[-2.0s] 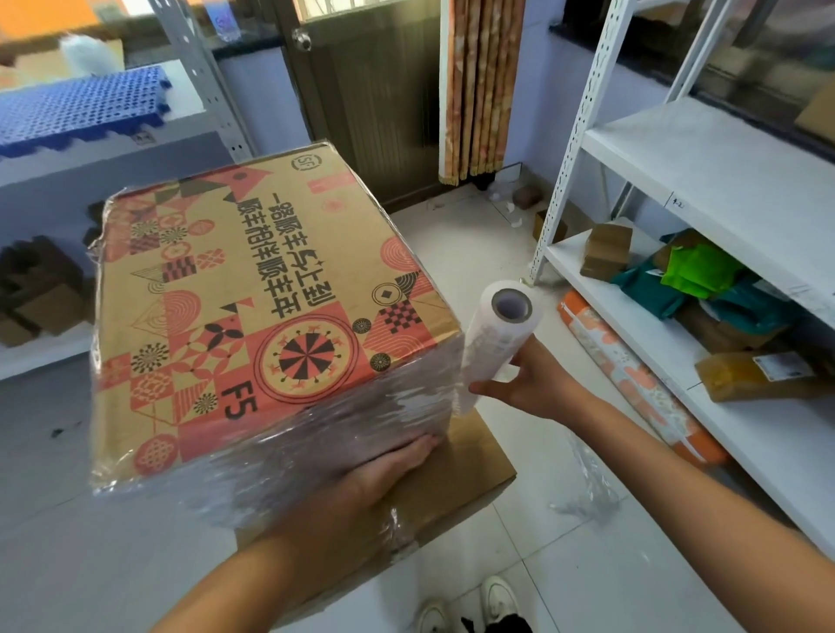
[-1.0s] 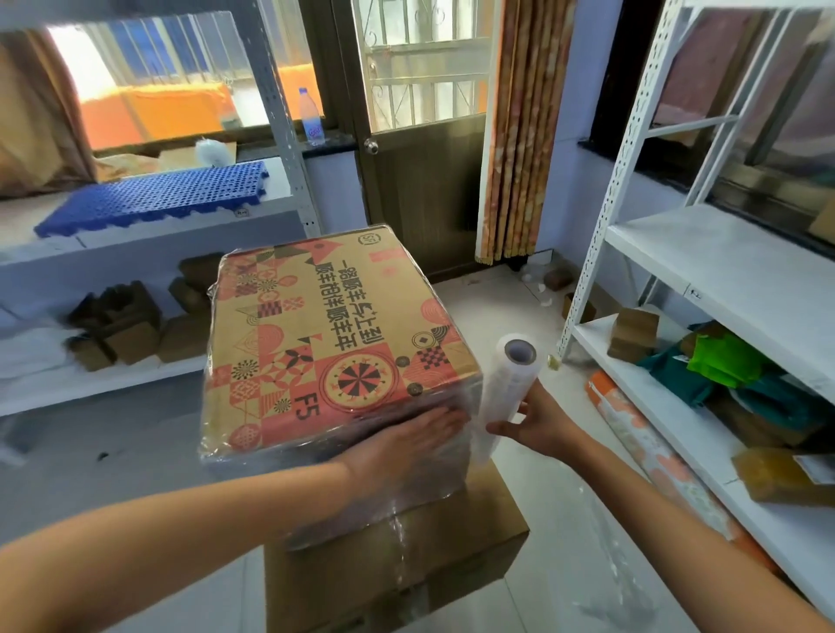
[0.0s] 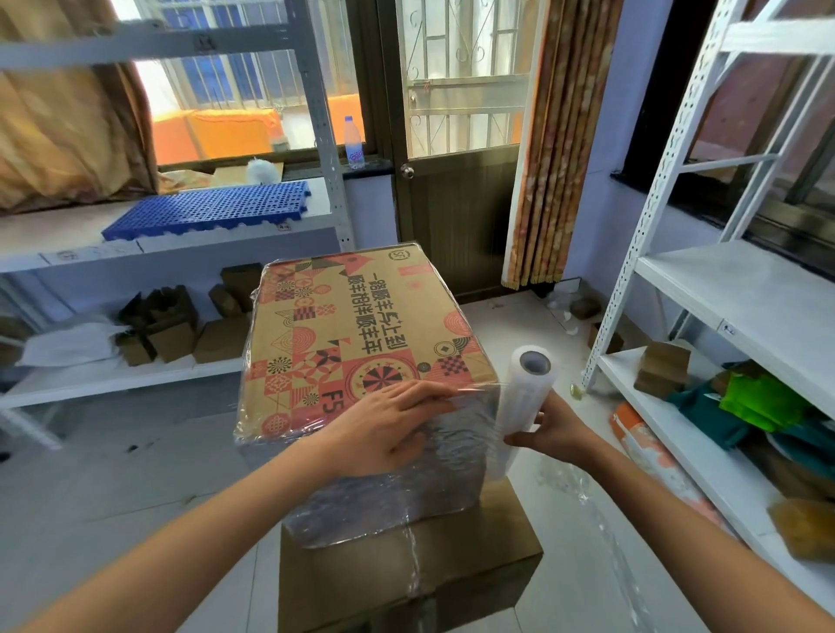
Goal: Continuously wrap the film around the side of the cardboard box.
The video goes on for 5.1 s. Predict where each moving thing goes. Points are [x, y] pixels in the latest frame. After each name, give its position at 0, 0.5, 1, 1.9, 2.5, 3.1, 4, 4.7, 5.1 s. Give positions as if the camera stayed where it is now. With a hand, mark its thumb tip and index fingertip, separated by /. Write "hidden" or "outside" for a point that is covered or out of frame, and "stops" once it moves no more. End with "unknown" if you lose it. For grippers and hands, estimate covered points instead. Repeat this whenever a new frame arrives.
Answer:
roll of clear stretch film: [518, 405] [530, 402] [527, 405] [521, 420] [522, 419] [545, 428] [526, 397] [505, 378] [498, 381]
left hand: [426, 430]/[454, 401] [387, 453]/[393, 408] [376, 450]/[375, 402] [396, 437]/[373, 398] [498, 411]/[479, 376] [493, 407]/[475, 377] [509, 391]/[474, 374] [501, 403]/[467, 382] [513, 386]/[475, 369]
right hand: [500, 435]/[509, 384] [507, 437]/[516, 392] [498, 427]/[518, 402] [499, 412]/[512, 387] [511, 430]/[506, 375] [528, 448]/[518, 425] [531, 425]/[511, 392] [509, 408]/[480, 366] [501, 411]/[474, 375]

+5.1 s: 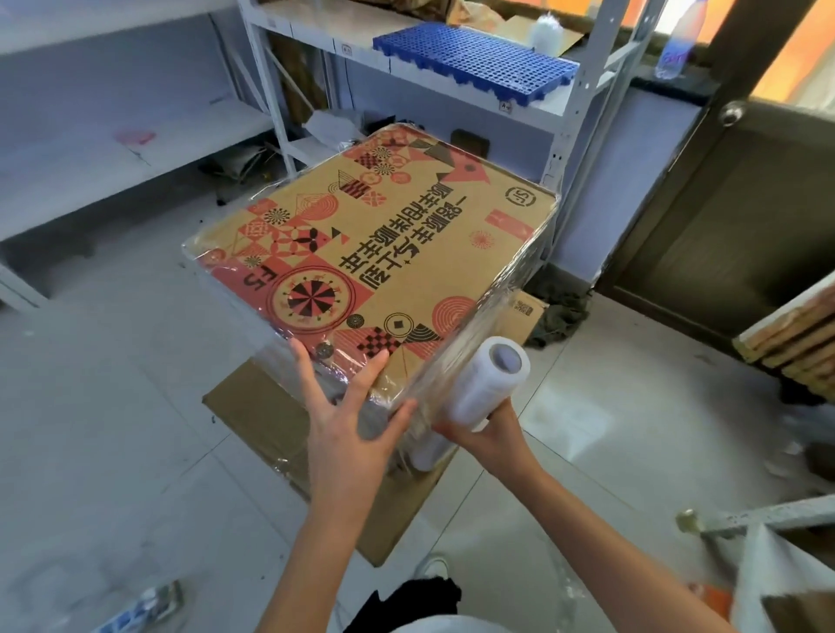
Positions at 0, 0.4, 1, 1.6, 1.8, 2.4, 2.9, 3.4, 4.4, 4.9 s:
roll of clear stretch film: [472, 398] [472, 389] [467, 384] [463, 375] [461, 374] [460, 364] [461, 366] [457, 368] [467, 366] [462, 355]
left hand: [418, 406]/[393, 352] [418, 396]/[388, 338] [409, 381]/[343, 334] [401, 396]/[306, 386] [356, 442]/[331, 440] [377, 467]/[394, 457] [382, 466]/[380, 467] [375, 467]/[372, 461] [337, 456]/[354, 440] unknown
right hand: [433, 422]/[465, 371] [448, 431]/[447, 396] [464, 440]/[448, 405] [466, 430]/[455, 401] [463, 430]/[449, 400] [459, 421]/[444, 390] [458, 423]/[445, 393] [453, 428]/[438, 392] [469, 415]/[450, 364] [466, 405]/[447, 351]

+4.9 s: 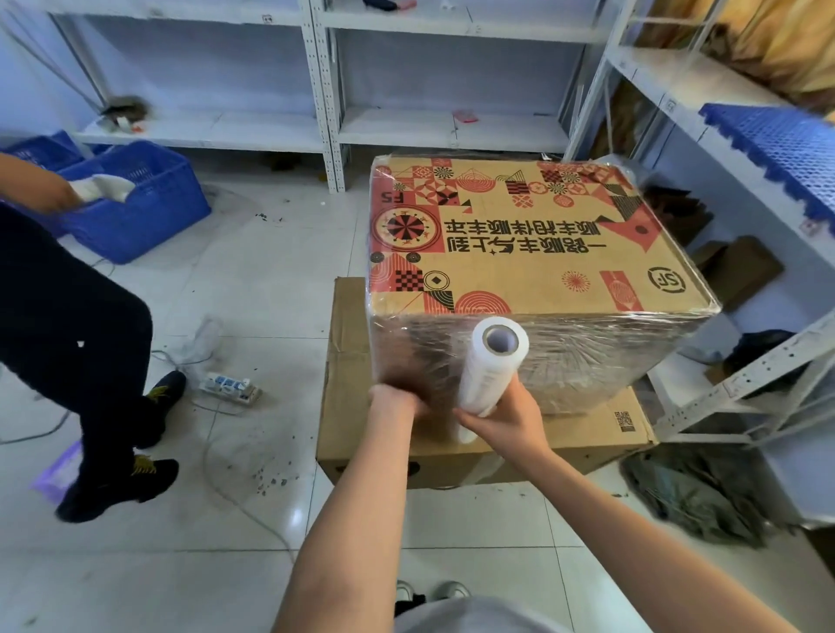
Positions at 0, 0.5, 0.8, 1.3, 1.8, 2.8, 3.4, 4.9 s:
roll of clear stretch film: [487, 375] [489, 375] [491, 371] [480, 391] [513, 389] [539, 373] [535, 370] [546, 388]
right hand: [451, 410]/[481, 365] [451, 410]/[481, 363] [451, 411]/[476, 363] [448, 426]/[468, 370] [470, 415]/[492, 382] [493, 388]/[549, 362] [499, 395]/[538, 351] [514, 418]/[532, 376]

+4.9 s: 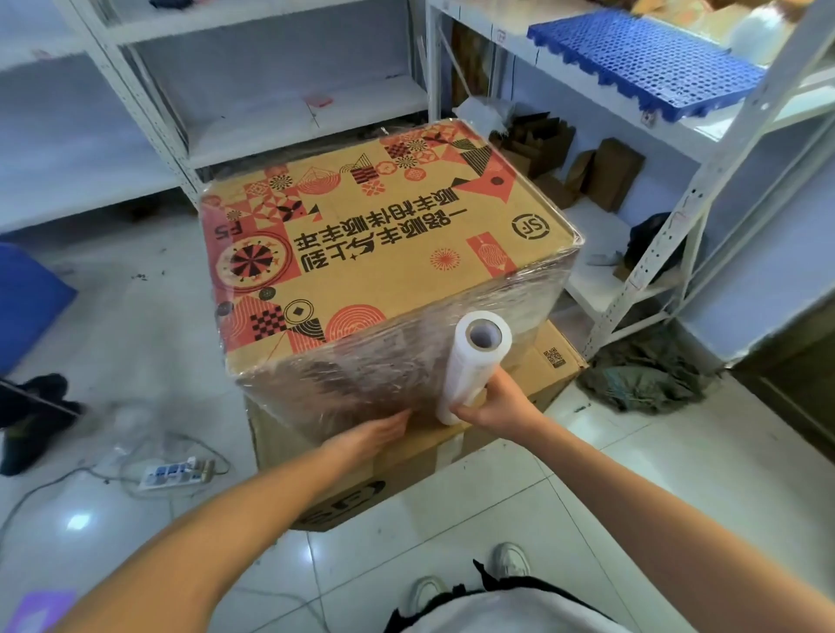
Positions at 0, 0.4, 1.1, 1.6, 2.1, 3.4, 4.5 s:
roll of clear stretch film: [470, 365] [488, 357] [480, 362] [501, 360] [500, 356] [514, 338] [523, 336]
left hand: [353, 427]/[401, 422] [350, 422]/[404, 420] [373, 415]/[429, 394] [372, 423]/[424, 397] [385, 412]/[434, 404] [405, 382]/[446, 388] [414, 353]/[455, 334]
right hand: [451, 408]/[454, 359] [457, 399]/[473, 356] [456, 401]/[471, 355] [474, 395]/[492, 360] [470, 399]/[492, 344] [495, 376]/[517, 330] [500, 371]/[509, 323]

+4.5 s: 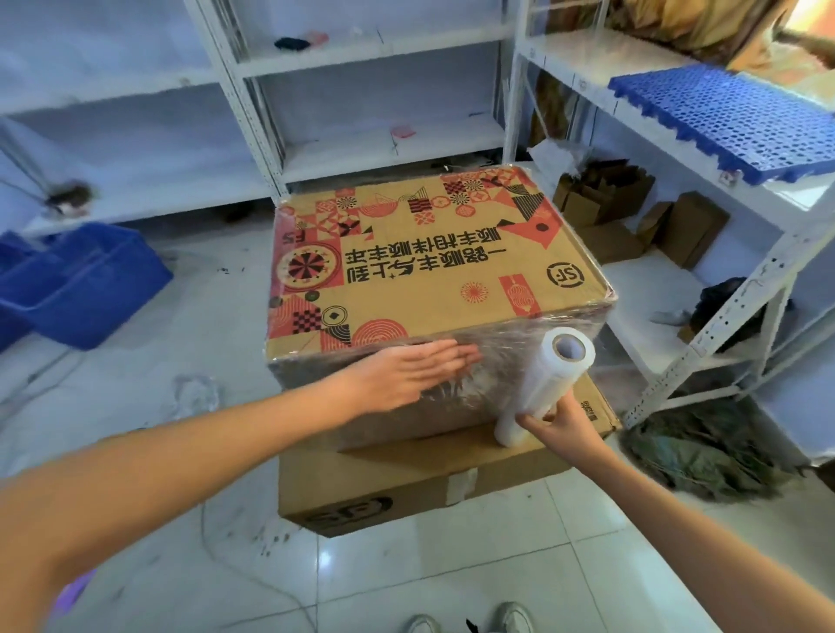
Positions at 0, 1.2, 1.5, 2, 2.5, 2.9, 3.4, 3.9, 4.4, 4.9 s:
roll of clear stretch film: [544, 384] [570, 380] [577, 378] [575, 379] [593, 360] [596, 368] [604, 352] [598, 351] [616, 346] [595, 334]
left hand: [428, 381]/[470, 370] [424, 377]/[464, 343] [451, 372]/[496, 360] [463, 383]/[503, 358] [460, 374]/[507, 353] [498, 375]/[546, 350] [494, 368]/[543, 333] [531, 366]/[577, 346] [537, 358]/[588, 325] [538, 351]/[585, 330]
right hand: [515, 415]/[533, 368] [526, 399]/[561, 359] [532, 389]/[573, 355] [551, 413]/[569, 368] [554, 388]/[586, 338] [573, 395]/[585, 351] [578, 376]/[600, 332] [592, 377]/[586, 334] [600, 366]/[607, 321] [592, 356]/[591, 313]

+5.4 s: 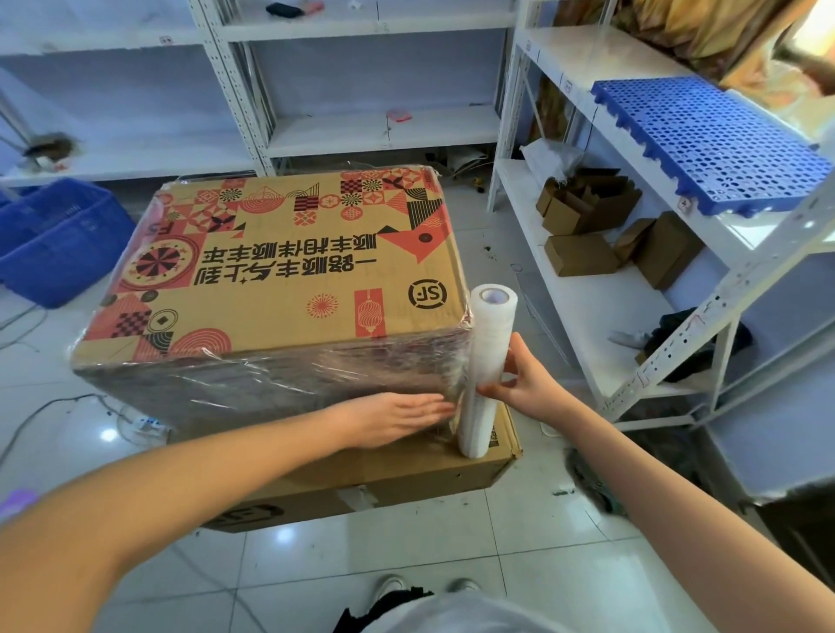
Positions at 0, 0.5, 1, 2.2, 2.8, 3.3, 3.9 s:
roll of clear stretch film: [485, 365] [504, 354] [498, 347] [496, 338] [485, 349] [480, 350] [474, 334]
left hand: [400, 410]/[440, 409] [395, 422]/[433, 410] [409, 434]/[445, 435] [440, 366]/[451, 317] [477, 333]/[428, 322] [469, 328]/[425, 330] [462, 325]/[429, 302]
right hand: [476, 387]/[486, 337] [484, 385]/[506, 328] [483, 376]/[497, 322] [469, 377]/[474, 338] [482, 385]/[467, 354] [479, 385]/[461, 344] [473, 372]/[449, 339]

